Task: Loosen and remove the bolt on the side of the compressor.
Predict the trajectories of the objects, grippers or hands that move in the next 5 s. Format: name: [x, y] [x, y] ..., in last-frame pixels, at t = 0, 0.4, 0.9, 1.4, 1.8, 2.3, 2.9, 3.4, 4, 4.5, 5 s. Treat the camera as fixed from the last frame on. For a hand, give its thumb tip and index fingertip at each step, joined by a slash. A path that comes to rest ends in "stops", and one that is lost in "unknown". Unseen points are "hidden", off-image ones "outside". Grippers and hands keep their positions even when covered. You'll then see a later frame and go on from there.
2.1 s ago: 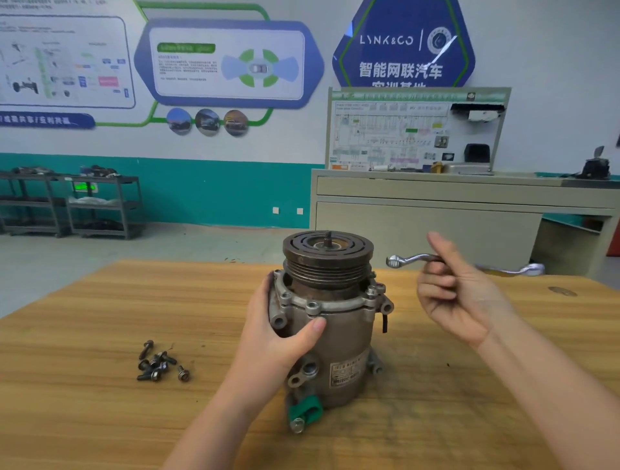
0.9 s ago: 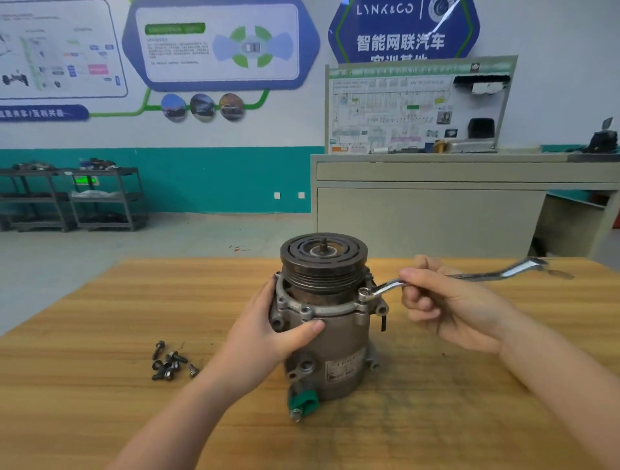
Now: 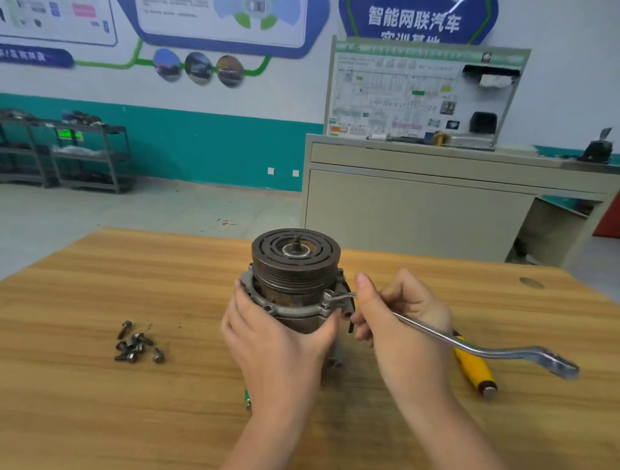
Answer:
silver offset ring wrench: [441, 335] [374, 357] [409, 265] [400, 360] [433, 305] [454, 303] [422, 349] [416, 272] [353, 363] [380, 266] [436, 324]
left hand: [339, 318]/[238, 288] [328, 305]/[249, 286] [334, 323]/[248, 284] [329, 316]/[248, 288] [335, 318]/[247, 285] [336, 321]/[247, 282] [334, 320]/[247, 283] [334, 322]/[248, 286] [320, 318]/[247, 284] [334, 321]/[251, 287] [331, 322]/[246, 286]
right hand: [355, 275]/[379, 313] [336, 296]/[358, 327] [360, 246]/[387, 271] [339, 288]/[357, 330] [350, 282]/[381, 300] [388, 266]/[401, 302] [331, 301]/[357, 319] [380, 243]/[405, 265] [311, 302]/[336, 327] [345, 266]/[372, 274] [360, 277]/[372, 314]

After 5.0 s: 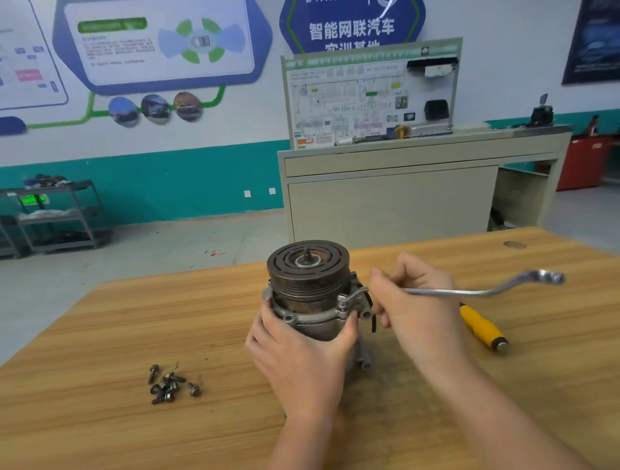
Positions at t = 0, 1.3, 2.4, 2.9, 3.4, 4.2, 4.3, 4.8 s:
gray metal compressor with pulley: [312, 321] [310, 319] [312, 322] [317, 319] [315, 304] [327, 316] stops
silver offset ring wrench: [446, 293] [385, 345] [388, 347] [397, 266] [394, 265] [420, 286] [417, 288] [416, 292]
left hand: [353, 316]/[267, 303] [346, 302]/[269, 301] [353, 302]/[270, 298] [353, 313]/[343, 318] [345, 312]/[344, 305] [366, 299]/[343, 309] [358, 306]/[345, 301] [367, 303]/[347, 304]
right hand: [371, 269]/[390, 298] [336, 297]/[364, 319] [337, 299]/[369, 320] [366, 274]/[376, 274] [358, 271]/[382, 279] [389, 263]/[399, 275] [398, 259]/[402, 284] [395, 273]/[388, 294]

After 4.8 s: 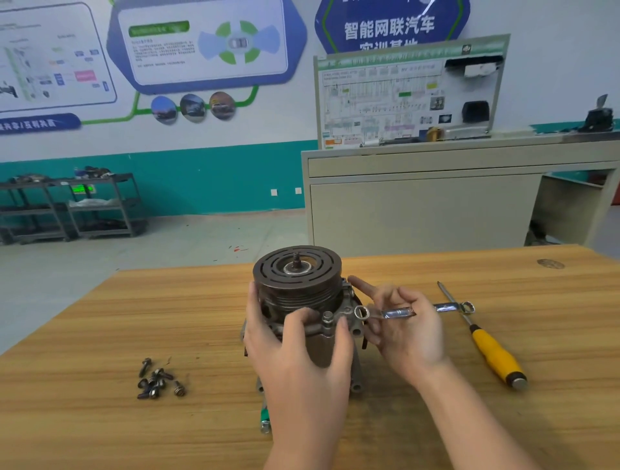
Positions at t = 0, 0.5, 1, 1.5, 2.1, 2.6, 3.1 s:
gray metal compressor with pulley: [308, 334] [307, 332] [304, 330] [308, 326] [302, 322] [304, 334] [306, 332]
short dark flange bolt: [328, 318] [327, 318] [327, 318] [327, 317] [329, 317] [208, 316] [171, 365]
left hand: [351, 321]/[331, 319] [342, 316]/[328, 326] [347, 320]/[323, 332] [344, 314]/[325, 324] [350, 331]/[335, 322] [227, 304]/[218, 319] [177, 362]/[163, 366]
right hand: [394, 288]/[381, 311] [397, 290]/[390, 316] [396, 292]/[393, 317] [390, 292]/[384, 316] stops

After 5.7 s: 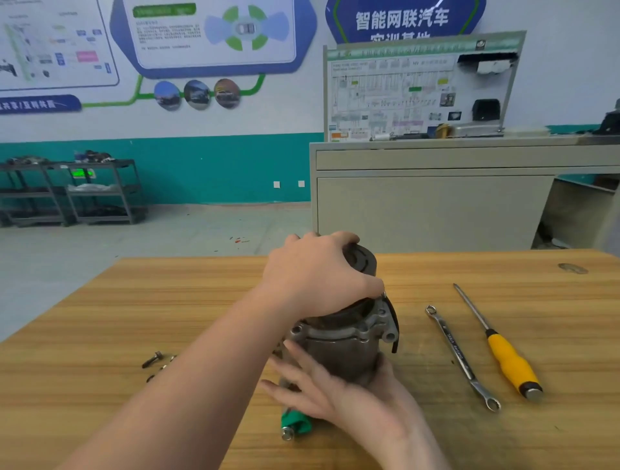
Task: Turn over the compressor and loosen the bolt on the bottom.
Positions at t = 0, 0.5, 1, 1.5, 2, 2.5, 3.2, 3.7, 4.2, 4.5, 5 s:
gray metal compressor with pulley: [334, 334] [380, 343] [419, 284] [415, 318] [341, 312] [377, 313] [370, 326] [356, 331] [359, 332] [364, 330] [367, 326]
silver offset ring wrench: [460, 357] [460, 357] [460, 357] [460, 357] [460, 357] [460, 357] [523, 267] [509, 242] [514, 265] [561, 311] [543, 372]
silver hex-head bolt: hidden hidden hidden hidden [345, 286] [345, 286] [345, 286] [345, 286] [370, 274] [386, 277] [382, 280]
left hand: [379, 279]/[361, 228] [421, 385]/[402, 266] [328, 292]/[338, 273] [314, 330]/[322, 310] [278, 287]/[324, 291] [314, 276]/[320, 242] [425, 291]/[391, 228] [402, 285]/[369, 228] [402, 278]/[358, 220] [415, 279]/[383, 214] [410, 283]/[394, 228]

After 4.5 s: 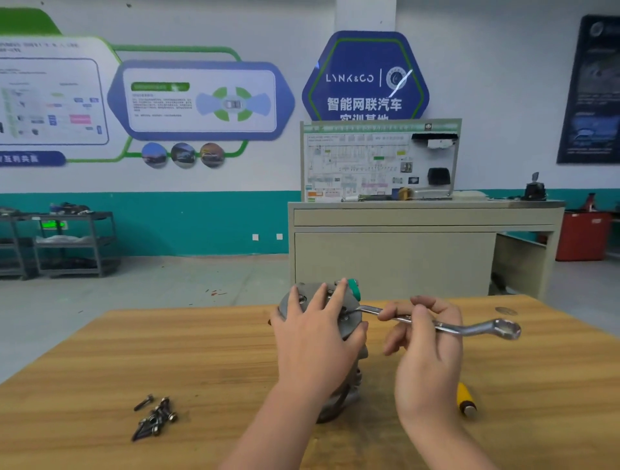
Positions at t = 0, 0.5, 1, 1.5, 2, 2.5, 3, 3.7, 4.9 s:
gray metal compressor with pulley: [329, 354] [332, 352] [328, 352] [327, 340] [325, 354] [314, 348] [321, 348] [313, 374] [323, 356]
silver offset ring wrench: [426, 323] [425, 358] [421, 348] [360, 277] [283, 280] [358, 408] [384, 332] [254, 362] [298, 287]
left hand: [365, 315]/[342, 268] [363, 319]/[351, 279] [359, 322]/[347, 290] [358, 335]/[308, 274] [309, 350]/[294, 325] [325, 373]/[286, 392] [347, 398]/[294, 333] [348, 395]/[291, 342] [352, 398]/[283, 332]
right hand: [423, 306]/[411, 300] [425, 337]/[416, 330] [437, 325]/[419, 326] [373, 261]/[373, 267] [259, 278]/[282, 289] [331, 365]/[324, 394] [385, 286]/[389, 302] [243, 339]/[278, 339] [305, 269]/[305, 277]

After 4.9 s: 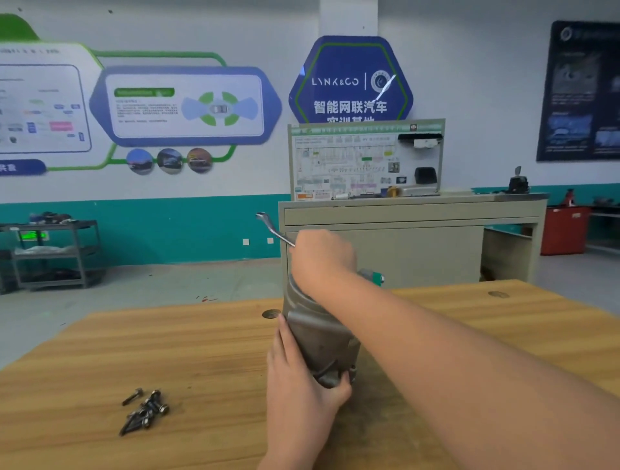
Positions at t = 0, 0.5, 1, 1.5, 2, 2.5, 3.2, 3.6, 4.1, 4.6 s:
gray metal compressor with pulley: [322, 331] [300, 327] [314, 325] [311, 329] [303, 320] [325, 322] [327, 322] [318, 344] [318, 324] [317, 325]
silver offset ring wrench: [295, 248] [335, 344] [419, 295] [310, 254] [258, 331] [433, 324] [345, 252] [271, 273] [424, 300] [317, 250]
silver hex-head bolt: hidden [323, 293] [331, 292] [322, 292] [333, 292] [347, 292] [346, 288] [341, 290] [334, 292] [333, 291]
left hand: [353, 373]/[280, 311] [331, 365]/[290, 328] [346, 378]/[281, 328] [342, 378]/[281, 327] [314, 357]/[289, 334] [353, 377]/[284, 314] [350, 375]/[282, 311] [354, 378]/[286, 316] [342, 381]/[287, 319] [347, 379]/[283, 320]
right hand: [300, 247]/[301, 254] [301, 295]/[309, 333] [372, 274]/[367, 281] [308, 247]/[307, 251] [249, 284]/[263, 309] [373, 283]/[364, 305] [337, 251]/[340, 257] [275, 276]/[284, 272] [373, 269]/[357, 280] [309, 246]/[316, 257]

